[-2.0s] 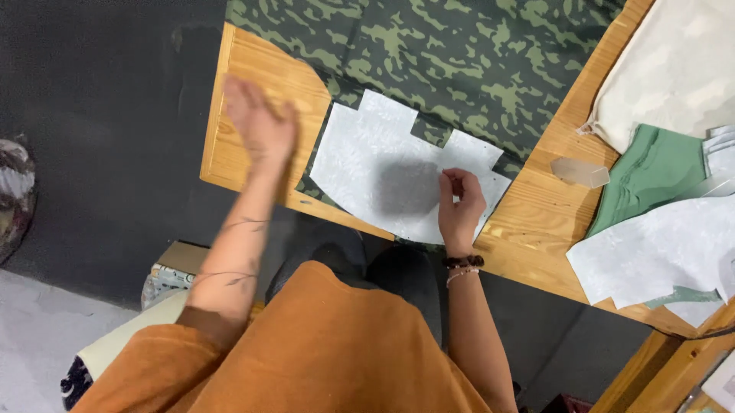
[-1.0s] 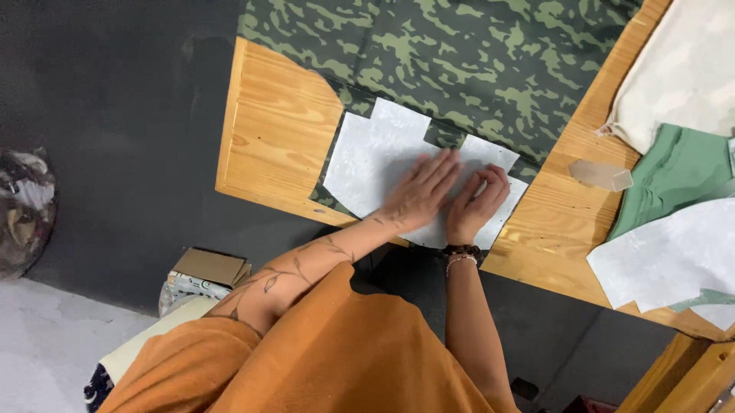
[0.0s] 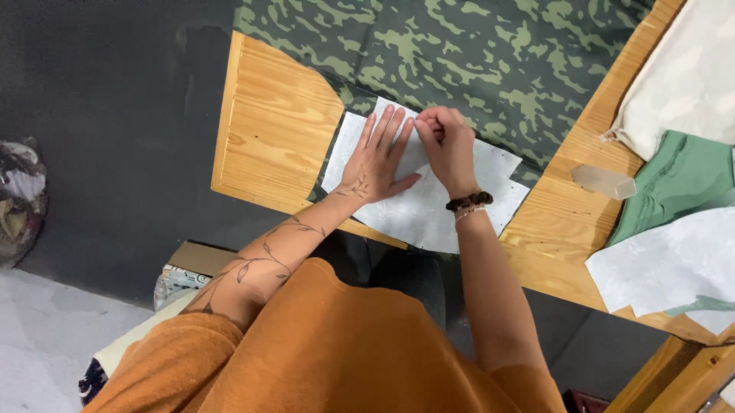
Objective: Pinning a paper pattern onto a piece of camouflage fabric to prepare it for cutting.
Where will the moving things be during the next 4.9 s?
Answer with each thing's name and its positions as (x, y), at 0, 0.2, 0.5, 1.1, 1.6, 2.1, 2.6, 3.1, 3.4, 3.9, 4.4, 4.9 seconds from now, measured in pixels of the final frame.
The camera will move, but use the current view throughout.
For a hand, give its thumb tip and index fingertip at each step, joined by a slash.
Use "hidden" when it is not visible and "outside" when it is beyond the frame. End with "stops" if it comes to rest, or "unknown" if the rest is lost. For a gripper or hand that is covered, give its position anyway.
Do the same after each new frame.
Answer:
sewing pin: (416, 119) (414, 118) (413, 118) hidden hidden (400, 114) hidden hidden hidden (416, 119) stops
left hand: (422, 177)/(415, 121) (421, 178)/(412, 120) (417, 178)/(409, 118) (412, 170)/(407, 116) (400, 149)/(382, 148) (394, 146)/(380, 149) (409, 148)/(402, 127) (430, 178)/(430, 125) (412, 175)/(400, 120) (459, 223)/(482, 192) (449, 245)/(466, 200) (400, 254)/(420, 215)
right hand: (417, 122)/(420, 121) (415, 119)/(417, 118) (416, 123)/(419, 122) (420, 124)/(419, 122) (412, 118)/(413, 119) (402, 114)/(412, 112) (421, 123)/(436, 122) (555, 242)/(564, 244) (552, 237)/(554, 244) (551, 239)/(555, 246) (557, 246)/(563, 248) (559, 245)/(567, 244)

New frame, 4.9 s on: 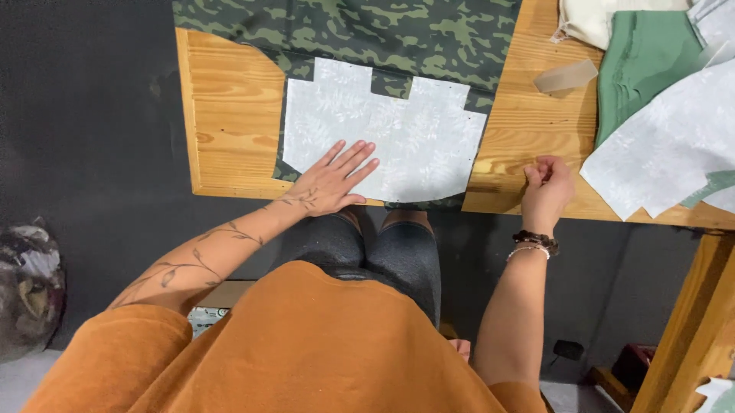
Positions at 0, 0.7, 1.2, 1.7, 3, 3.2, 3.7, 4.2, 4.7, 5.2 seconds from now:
left hand: (369, 204)/(380, 161) (426, 170)/(425, 124) (401, 195)/(412, 127) (389, 200)/(405, 123) (349, 198)/(372, 135) (344, 200)/(369, 135) (339, 205)/(342, 195) (332, 217)/(335, 188) (326, 216)/(334, 189) (325, 217)/(334, 192)
right hand: (530, 168)/(537, 165) (506, 156)/(504, 156) (438, 150)/(438, 154) (437, 151)/(438, 153) (358, 199)/(359, 198) (360, 199)/(364, 199) (360, 199)/(364, 199) (358, 197)/(362, 199) (352, 195)/(355, 195) (346, 192)/(357, 191)

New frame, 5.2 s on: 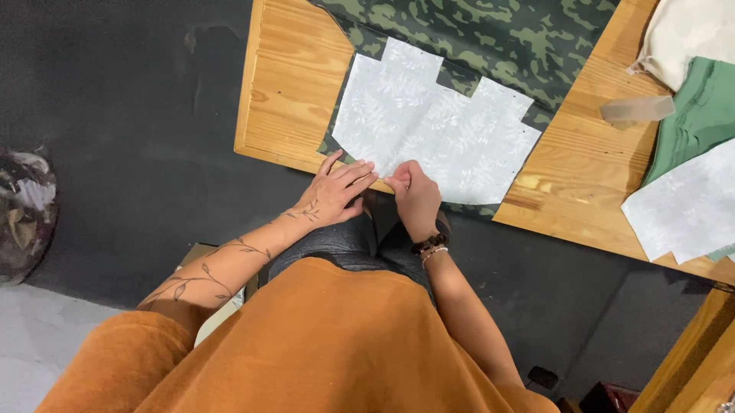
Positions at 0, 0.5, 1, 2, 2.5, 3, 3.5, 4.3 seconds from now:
left hand: (361, 199)/(376, 176) (367, 204)/(386, 176) (393, 197)/(400, 172) (338, 173)/(342, 149) (323, 167)/(322, 163) (326, 170)/(318, 165) (327, 165)/(316, 161) (337, 161)/(320, 156)
right hand: (385, 178)/(396, 180) (393, 177)/(410, 178) (609, 168)/(619, 154) (354, 161)/(356, 162) (350, 163)/(354, 164) (351, 161)/(353, 161) (344, 152)/(347, 153) (341, 145)/(362, 152)

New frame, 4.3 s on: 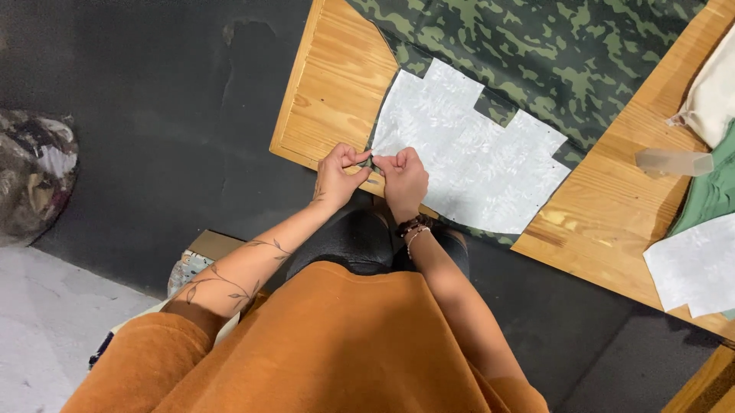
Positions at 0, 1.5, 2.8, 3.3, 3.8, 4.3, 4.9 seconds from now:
left hand: (369, 171)/(354, 164) (460, 160)/(445, 116) (470, 115)/(438, 84) (466, 113)/(437, 81) (464, 114)/(435, 83) (463, 114)/(435, 83) (460, 113)/(416, 86)
right hand: (375, 156)/(395, 166) (631, 209)/(631, 210) (439, 81)/(439, 78) (445, 82)/(442, 81) (446, 79)/(442, 80) (446, 79)/(443, 81) (437, 81)/(439, 82)

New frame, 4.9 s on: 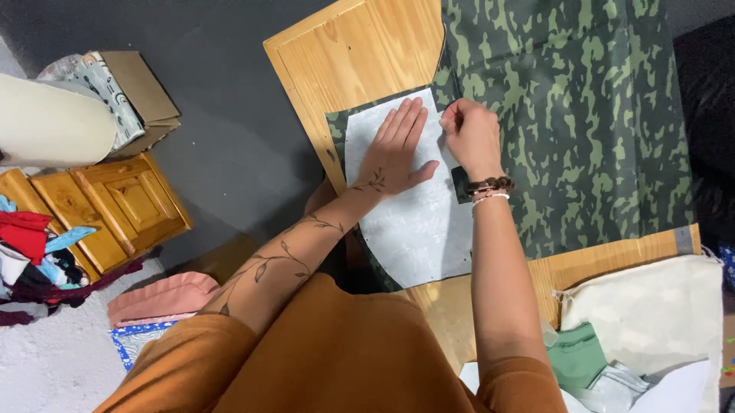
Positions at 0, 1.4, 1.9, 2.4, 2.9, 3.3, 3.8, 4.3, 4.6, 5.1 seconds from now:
small translucent plastic pin container: (533, 320) (533, 320) (533, 320) (533, 320) (474, 311) (463, 302) (458, 304) (482, 325) (496, 334) (487, 331)
sewing pin: hidden hidden hidden hidden hidden hidden hidden hidden (507, 354) (521, 368)
left hand: (439, 161)/(428, 109) (437, 158)/(440, 112) (444, 178)/(453, 126) (438, 181)/(434, 132) (408, 190)/(406, 144) (439, 240)/(438, 189) (458, 321)/(479, 321) (478, 337)/(499, 328) (484, 336)/(508, 332) (477, 336)/(501, 322)
right hand: (446, 120)/(446, 122) (439, 123)/(456, 119) (451, 264)/(452, 263) (535, 337)/(584, 361) (494, 343)/(516, 345) (480, 334)/(500, 329) (476, 320)/(480, 306) (504, 348)/(513, 350) (509, 355)/(517, 357) (534, 366)/(538, 360)

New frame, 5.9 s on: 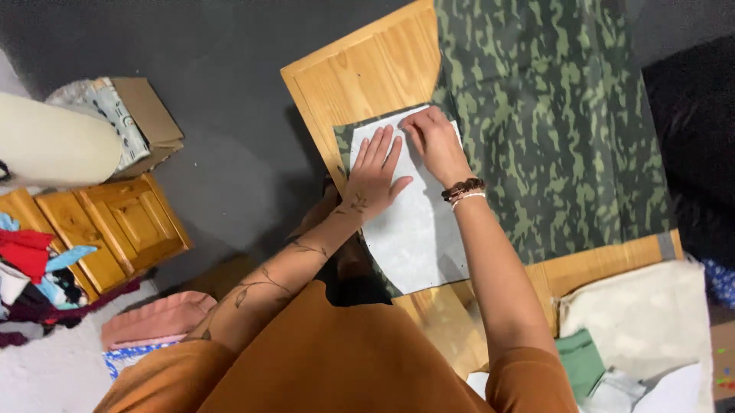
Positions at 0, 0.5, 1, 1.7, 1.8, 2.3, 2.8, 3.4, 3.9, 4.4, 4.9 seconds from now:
left hand: (414, 175)/(402, 137) (412, 171)/(398, 131) (409, 167)/(394, 131) (406, 163)/(392, 129) (406, 164)/(393, 130) (409, 169)/(391, 139) (410, 173)/(392, 144) (421, 175)/(426, 135) (428, 190)/(452, 156) (417, 181)/(444, 149) (403, 213)/(433, 207)
right hand: (406, 126)/(405, 126) (405, 118)/(404, 114) (406, 118)/(405, 116) (405, 116)/(404, 114) (403, 118)/(403, 116) (400, 118)/(401, 119) (394, 120)/(409, 101) (410, 241)/(411, 237) (425, 267)/(463, 262) (411, 251)/(450, 241) (403, 209)/(430, 196)

